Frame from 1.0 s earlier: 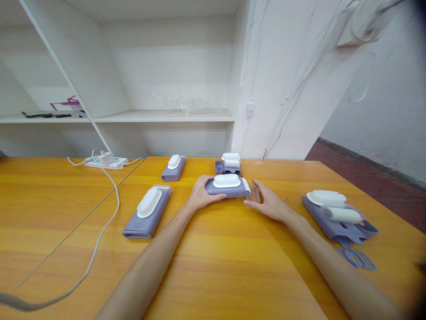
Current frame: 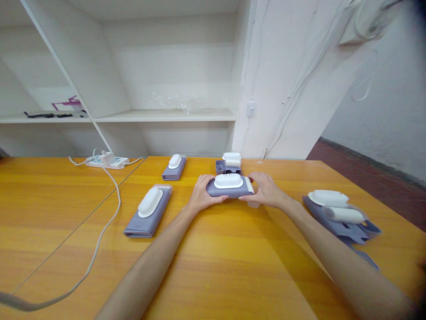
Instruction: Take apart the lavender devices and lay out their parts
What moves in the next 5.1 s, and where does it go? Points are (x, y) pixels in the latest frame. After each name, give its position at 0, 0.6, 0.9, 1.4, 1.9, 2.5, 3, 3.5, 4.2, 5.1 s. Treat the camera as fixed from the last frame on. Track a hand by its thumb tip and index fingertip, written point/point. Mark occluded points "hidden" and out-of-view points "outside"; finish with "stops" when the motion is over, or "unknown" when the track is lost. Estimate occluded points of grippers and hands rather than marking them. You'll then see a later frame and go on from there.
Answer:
small white roller: (249, 184) (249, 177) (253, 178) (259, 181) (256, 191) (253, 196) (253, 197) (252, 197) (249, 193) (255, 185)
clear plastic cap: (254, 203) (254, 203) (254, 203) (254, 203) (254, 203) (254, 203) hidden hidden (250, 196) (258, 191)
right hand: (242, 198)/(247, 183) (245, 184)/(250, 171) (253, 180)/(257, 169) (257, 184)/(262, 173) (253, 190)/(254, 182) (253, 191)/(253, 188) (254, 189)/(254, 189) (253, 192)/(256, 196) (252, 191)/(254, 191) (256, 184)/(256, 183)

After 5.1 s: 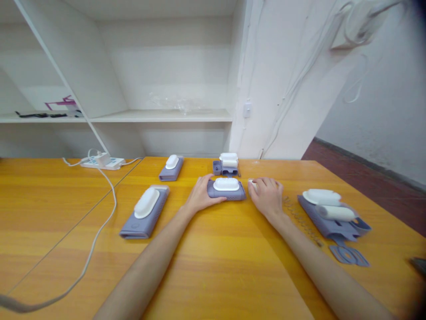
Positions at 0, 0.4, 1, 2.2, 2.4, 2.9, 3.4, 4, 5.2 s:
lavender housing with keyhole slots: (226, 193) (224, 193) (226, 193) (224, 193) (223, 193) (220, 194) (217, 194) (225, 190) (226, 190)
white oval brush: (226, 184) (225, 184) (226, 185) (222, 184) (222, 184) (217, 185) (214, 184) (249, 165) (264, 195)
left hand: (224, 199)/(217, 176) (224, 199)/(216, 177) (225, 202)/(217, 177) (225, 201)/(214, 174) (224, 201)/(214, 174) (223, 200)/(213, 173) (224, 202)/(210, 170) (225, 202)/(210, 170) (224, 200)/(216, 175)
right hand: (252, 184)/(252, 183) (233, 196)/(235, 182) (233, 202)/(237, 182) (229, 205)/(234, 183) (228, 204)/(232, 182) (220, 194)/(218, 178) (214, 190)/(210, 176) (245, 167)/(251, 155) (258, 175)/(263, 171)

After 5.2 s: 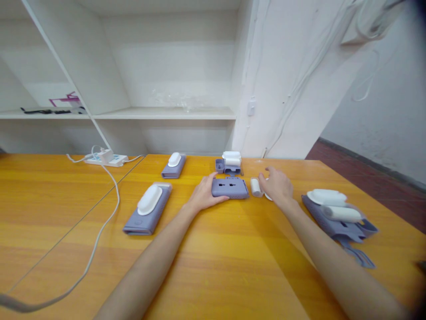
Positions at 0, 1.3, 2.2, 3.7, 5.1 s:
lavender housing with keyhole slots: (230, 188) (229, 192) (218, 188) stops
lavender base compartment: hidden (231, 214) (229, 204) (227, 200) (228, 200)
left hand: (227, 199)/(219, 173) (214, 177)/(214, 174) (210, 174)/(207, 171) (212, 176)/(207, 170) (211, 175)/(203, 171)
right hand: (262, 173)/(267, 170) (234, 179)/(231, 181) (226, 200)/(225, 198) (224, 198)/(225, 200) (225, 195)/(227, 198)

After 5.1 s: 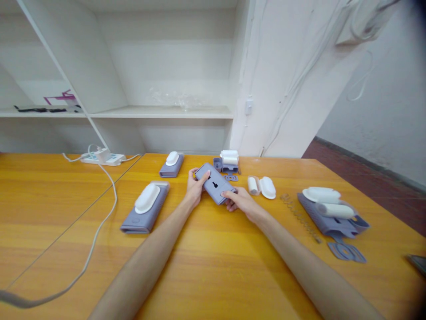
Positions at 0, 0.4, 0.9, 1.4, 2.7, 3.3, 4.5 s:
lavender housing with keyhole slots: (214, 184) (216, 182) (215, 183) (215, 182) (215, 181) (204, 173) (206, 182)
lavender base compartment: (225, 197) (227, 197) (225, 196) (226, 196) (227, 196) (228, 194) (252, 165)
left hand: (209, 173)/(201, 169) (212, 176)/(204, 175) (211, 175)/(205, 170) (211, 176)/(205, 170) (210, 174)/(205, 170) (199, 169)/(194, 169) (206, 172)/(199, 168)
right hand: (223, 193)/(224, 196) (223, 192)/(224, 196) (223, 193)/(222, 193) (223, 192)/(225, 193) (223, 190)/(227, 197) (226, 192)/(227, 196) (250, 164)/(254, 162)

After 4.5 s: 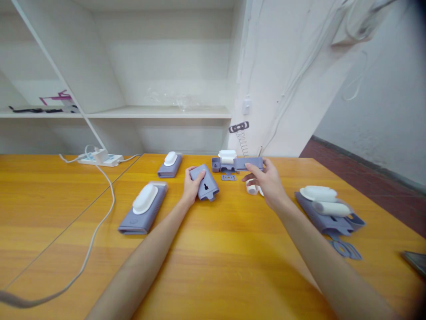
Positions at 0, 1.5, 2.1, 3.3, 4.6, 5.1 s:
lavender base compartment: (249, 164) (231, 184) (232, 187) (230, 186) (232, 189) (232, 189)
flat lavender plate: (239, 127) (238, 150) (218, 185) (210, 189) (241, 169) (242, 173)
metal coil spring: (243, 144) (234, 165) hidden (220, 183) (228, 181) (227, 185)
left hand: (204, 172)/(198, 168) (208, 174)/(206, 170) (225, 187)/(226, 179) (221, 187)/(223, 183) (223, 188)/(221, 183) (225, 189)/(223, 186)
right hand: (248, 163)/(251, 162) (228, 189)/(228, 183) (231, 193)/(229, 178) (231, 193)/(230, 179) (248, 182)/(245, 172) (245, 177)/(244, 182)

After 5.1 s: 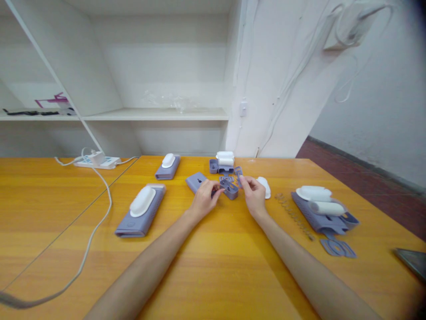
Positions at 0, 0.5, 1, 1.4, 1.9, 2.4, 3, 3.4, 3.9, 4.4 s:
flat lavender plate: (239, 174) (241, 176) (241, 176) (242, 172) (242, 172) (242, 179) (239, 185) stops
metal coil spring: (224, 186) (223, 186) (220, 182) (218, 180) (216, 180) (216, 182) (224, 200) stops
left hand: (222, 191)/(221, 188) (219, 189)/(217, 186) (216, 185)/(214, 183) (213, 182)/(213, 186) (214, 183)/(210, 187) (216, 185)/(213, 184) (220, 191)/(218, 188) (213, 186)/(214, 185) (214, 190)/(214, 183) (216, 193)/(216, 185)
right hand: (242, 178)/(240, 183) (243, 176)/(247, 185) (242, 175)/(244, 178) (241, 175)/(245, 173) (240, 175)/(245, 173) (238, 180)/(244, 177) (242, 178)/(244, 178) (228, 188)/(227, 182) (210, 201)/(207, 187) (207, 195)/(200, 188)

